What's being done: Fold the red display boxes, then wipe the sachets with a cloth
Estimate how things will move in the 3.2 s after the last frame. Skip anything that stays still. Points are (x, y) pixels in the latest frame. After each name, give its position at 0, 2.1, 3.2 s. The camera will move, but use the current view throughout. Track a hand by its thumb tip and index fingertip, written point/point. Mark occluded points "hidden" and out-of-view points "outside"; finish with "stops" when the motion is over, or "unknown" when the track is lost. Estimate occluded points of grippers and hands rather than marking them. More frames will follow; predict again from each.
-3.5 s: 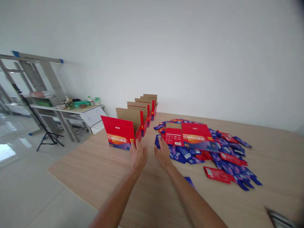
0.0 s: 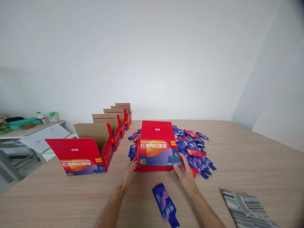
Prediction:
red display box: (157, 148) (155, 163) (156, 179)
left hand: (134, 159)/(139, 157) (131, 163)/(137, 160) (144, 199)/(146, 162)
right hand: (175, 164)/(180, 152) (171, 184)/(169, 180) (170, 195)/(164, 163)

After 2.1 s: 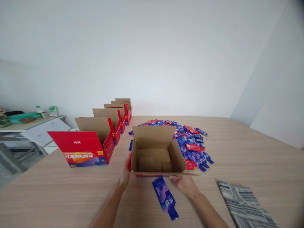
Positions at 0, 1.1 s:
red display box: (156, 156) (156, 170)
left hand: (132, 155)/(138, 152) (146, 187)/(147, 154)
right hand: (170, 175)/(169, 171) (170, 184)/(164, 155)

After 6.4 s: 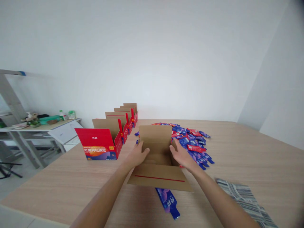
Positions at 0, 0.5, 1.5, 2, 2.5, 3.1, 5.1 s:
red display box: (157, 158) (155, 156) (93, 162) (82, 161) (75, 153) (76, 152) (34, 150)
left hand: (148, 148)/(145, 142) (139, 162)/(140, 155) unknown
right hand: (171, 146)/(172, 138) (174, 171)/(171, 152) (122, 177)/(123, 161) unknown

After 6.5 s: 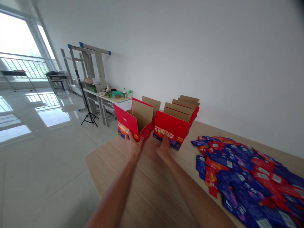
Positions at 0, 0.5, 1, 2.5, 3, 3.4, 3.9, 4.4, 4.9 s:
red display box: (135, 123) (139, 120) (143, 118) (153, 123) stops
left hand: (142, 137)/(129, 130) (145, 136)/(139, 129) (154, 133)/(146, 126) (229, 199)/(219, 179) outside outside outside outside outside/(245, 202)
right hand: (160, 147)/(165, 135) (160, 151)/(163, 137) (162, 150)/(165, 137) (268, 227)/(263, 200) outside outside outside outside outside

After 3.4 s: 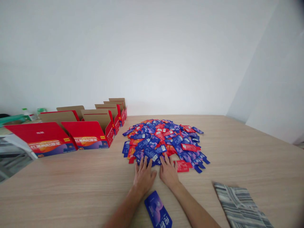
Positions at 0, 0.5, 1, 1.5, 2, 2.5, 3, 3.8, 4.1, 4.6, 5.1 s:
blue sachet: (158, 211) (159, 212) (155, 168) (153, 164) (152, 163) stops
gray striped cloth: (240, 206) (240, 206) (240, 206) (240, 206) (240, 206) (240, 206) (240, 206) (250, 225) (213, 197) (162, 171) (158, 165)
left hand: (154, 172)/(152, 160) (155, 209)/(161, 189) (153, 171)/(150, 161) (150, 165)/(141, 153) (149, 165)/(143, 152) (155, 165)/(150, 153) (197, 187)/(192, 169) (231, 204)/(228, 198) (202, 180)/(198, 173) (155, 158)/(154, 153) (152, 160)/(155, 160)
right hand: (164, 166)/(161, 158) (165, 167)/(161, 158) (165, 167)/(161, 159) (163, 165)/(164, 155) (162, 161)/(162, 152) (167, 163)/(165, 154) (206, 187)/(198, 171) (247, 220)/(241, 204) (221, 191)/(223, 180) (165, 162)/(161, 161) (156, 161)/(155, 164)

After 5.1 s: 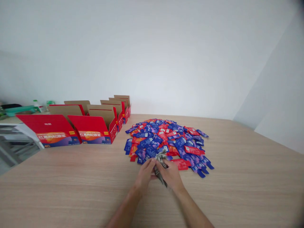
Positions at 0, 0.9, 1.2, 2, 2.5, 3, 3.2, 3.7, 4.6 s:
blue sachet: (152, 163) (152, 163) (152, 163) (152, 163) (152, 163) (152, 163) (149, 165) (149, 173) hidden
gray striped cloth: (161, 167) (152, 173) (152, 175) (149, 170) (165, 174) (165, 177) (166, 173) (156, 172) (166, 174)
right hand: (159, 162)/(158, 164) (168, 162)/(169, 162) (166, 163)/(164, 165) (160, 163)/(159, 160) (168, 161)/(167, 162) (169, 164)/(168, 165) (172, 161)/(169, 160) (157, 172)/(158, 159) (167, 163)/(166, 156)

